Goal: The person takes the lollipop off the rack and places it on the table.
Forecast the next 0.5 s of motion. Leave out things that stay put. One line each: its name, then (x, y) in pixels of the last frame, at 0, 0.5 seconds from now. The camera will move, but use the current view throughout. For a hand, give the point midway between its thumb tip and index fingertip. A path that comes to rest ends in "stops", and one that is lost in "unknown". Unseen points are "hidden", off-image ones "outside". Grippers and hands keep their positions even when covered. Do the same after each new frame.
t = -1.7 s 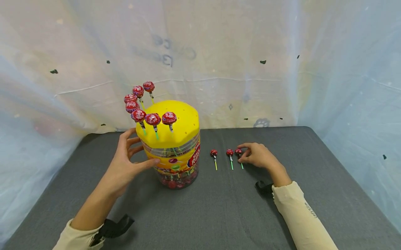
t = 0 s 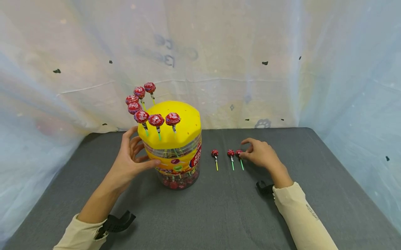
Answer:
right hand: (238, 150) (203, 150)

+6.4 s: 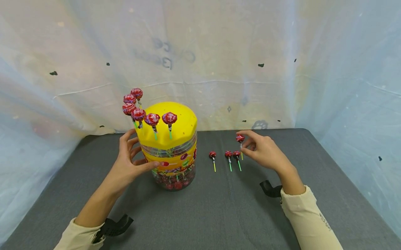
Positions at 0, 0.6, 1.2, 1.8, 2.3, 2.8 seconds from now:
red lollipop with yellow stick: (241, 144) (243, 145) (244, 149) (246, 155) stops
right hand: (237, 143) (239, 145) (242, 148) (244, 153) stops

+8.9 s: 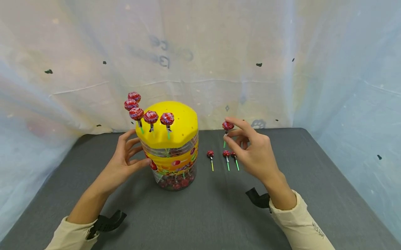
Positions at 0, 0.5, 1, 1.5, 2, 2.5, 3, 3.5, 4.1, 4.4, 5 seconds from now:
red lollipop with green stick: (227, 131) (236, 136) (244, 136) (246, 136) (248, 137) (250, 138) (252, 142) (253, 150) (251, 156) stops
right hand: (224, 131) (233, 136) (240, 136) (242, 136) (244, 136) (248, 137) (250, 142) (251, 149) (249, 155) (249, 154) (250, 151)

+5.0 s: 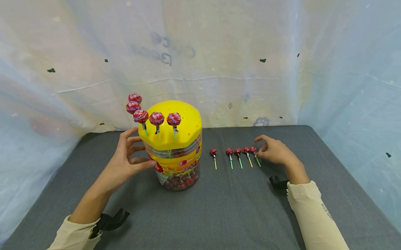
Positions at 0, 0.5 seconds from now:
right hand: (253, 148) (229, 143)

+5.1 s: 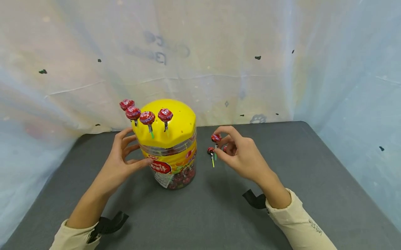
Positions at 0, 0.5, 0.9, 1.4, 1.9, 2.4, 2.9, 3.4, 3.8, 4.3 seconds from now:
red lollipop with green stick: (216, 143) (215, 152) (219, 153) (220, 159) (219, 163) (219, 169) stops
right hand: (212, 143) (211, 152) (215, 154) (216, 159) (215, 164) (215, 168) (215, 169) (214, 169) (214, 170) (216, 165)

